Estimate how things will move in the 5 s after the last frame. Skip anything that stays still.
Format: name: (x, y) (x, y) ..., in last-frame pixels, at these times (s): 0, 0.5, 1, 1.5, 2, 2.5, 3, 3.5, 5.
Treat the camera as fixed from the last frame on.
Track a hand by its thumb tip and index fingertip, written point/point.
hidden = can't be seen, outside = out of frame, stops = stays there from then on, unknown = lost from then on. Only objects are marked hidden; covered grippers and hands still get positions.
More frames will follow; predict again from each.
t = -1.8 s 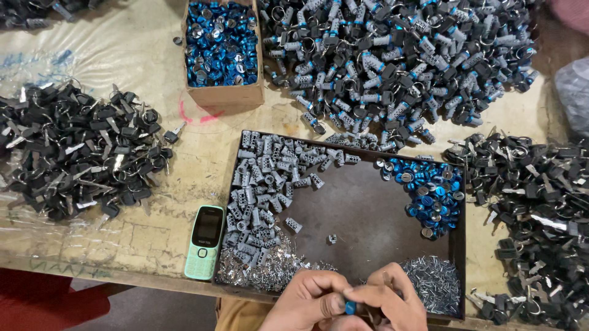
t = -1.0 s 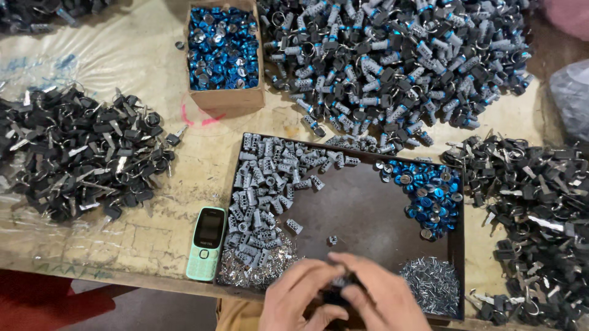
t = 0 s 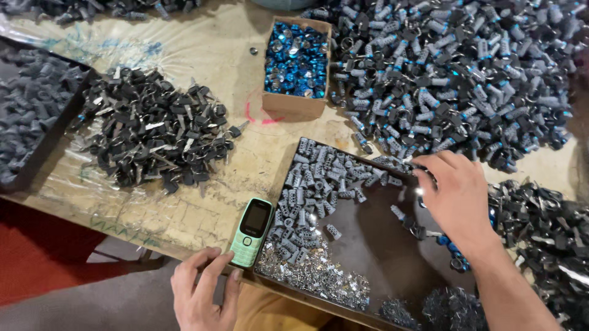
left hand: (237, 272)/(229, 252) (237, 275)/(243, 245) (236, 274)/(245, 245) (234, 276)/(243, 247) (232, 271)/(240, 242) (232, 269)/(235, 241) (331, 289)/(336, 275) (337, 286)/(339, 275) (354, 295)/(352, 283)
right hand: (418, 173)/(416, 165) (404, 174)/(403, 172) (406, 176)/(404, 173) (404, 175)/(401, 170) (405, 271)/(398, 247) (340, 299)/(333, 283) (359, 292)/(357, 276) (362, 292)/(358, 274) (390, 311)/(396, 306)

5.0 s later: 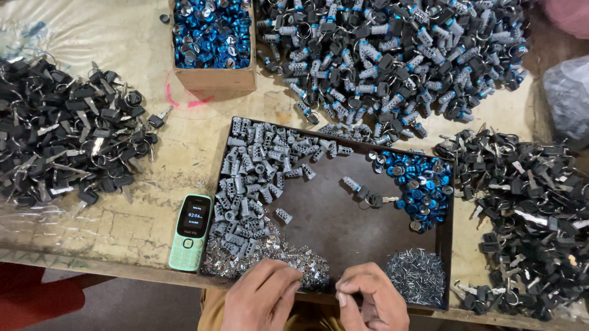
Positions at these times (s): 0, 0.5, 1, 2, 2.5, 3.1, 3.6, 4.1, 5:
left hand: (299, 286)/(295, 275) (328, 310)/(323, 309) (318, 287)/(310, 289) (344, 291)/(338, 291) (343, 286)/(340, 288) (351, 300)/(346, 301) (349, 288)/(350, 291) (345, 289)/(341, 289) (343, 288)/(339, 288)
right hand: (341, 294)/(345, 290) (338, 315)/(344, 297) (366, 252)/(367, 246) (357, 292)/(355, 283) (411, 278)/(413, 259) (436, 284)/(434, 275) (356, 294)/(366, 293) (361, 310)/(359, 290) (354, 295)/(359, 280)

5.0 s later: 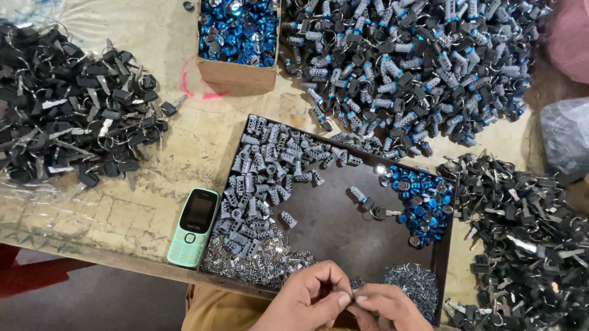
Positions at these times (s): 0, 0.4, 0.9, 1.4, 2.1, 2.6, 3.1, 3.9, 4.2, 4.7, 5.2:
grey slotted lock cylinder: (288, 219) (288, 219) (335, 233) (340, 289) (333, 301) (331, 303) (336, 295) hidden hidden (335, 298) (321, 294)
shiny blue lock cap: hidden hidden hidden hidden hidden hidden hidden (384, 266) (349, 294) (347, 296) (332, 294)
left hand: (349, 298)/(344, 297) (311, 282)/(308, 284) (294, 282)/(288, 284) (328, 289)/(321, 292) (330, 303)/(318, 297) (331, 302)/(317, 298) (338, 301)/(335, 297) (339, 285)/(328, 279) (356, 309)/(343, 298) (347, 310)/(336, 300) (335, 303)/(332, 267)
right hand: (353, 305)/(361, 290) (354, 248)/(359, 234) (326, 246)/(323, 230) (346, 293)/(344, 279) (337, 301)/(346, 291) (337, 305)/(346, 293) (331, 300)/(348, 292) (388, 271)/(385, 257) (353, 307)/(346, 284) (355, 307)/(352, 289) (342, 304)/(338, 291)

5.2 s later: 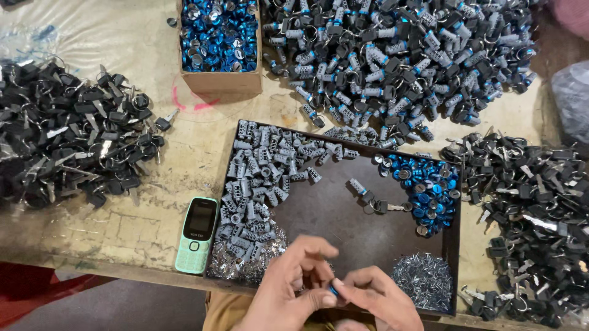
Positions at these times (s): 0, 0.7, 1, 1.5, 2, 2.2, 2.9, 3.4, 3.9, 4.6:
grey lock cylinder with blue cap and black keys: (369, 197) (369, 197) (374, 210) (351, 307) (359, 291) hidden hidden hidden hidden hidden
grey slotted lock cylinder: (329, 291) (330, 272) (320, 266) (323, 286) (343, 265) hidden hidden hidden hidden hidden
shiny blue lock cap: (335, 291) (334, 267) (324, 263) (332, 286) (355, 270) hidden hidden hidden hidden hidden
left hand: (334, 300)/(329, 264) (330, 270)/(332, 266) (323, 261)/(327, 261) (333, 291)/(338, 275) (333, 301)/(318, 257) (276, 263)/(265, 247) (285, 268)/(281, 262) (305, 283)/(299, 275) (311, 295)/(305, 288) (317, 322)/(318, 316)
right hand: (349, 300)/(344, 287) (352, 280)/(363, 231) (387, 220)/(387, 202) (357, 299)/(353, 287) (362, 276)/(359, 246) (413, 232)/(420, 208) (326, 259)/(320, 245) (337, 269)/(328, 256) (326, 291)/(322, 283) (322, 327)/(324, 320)

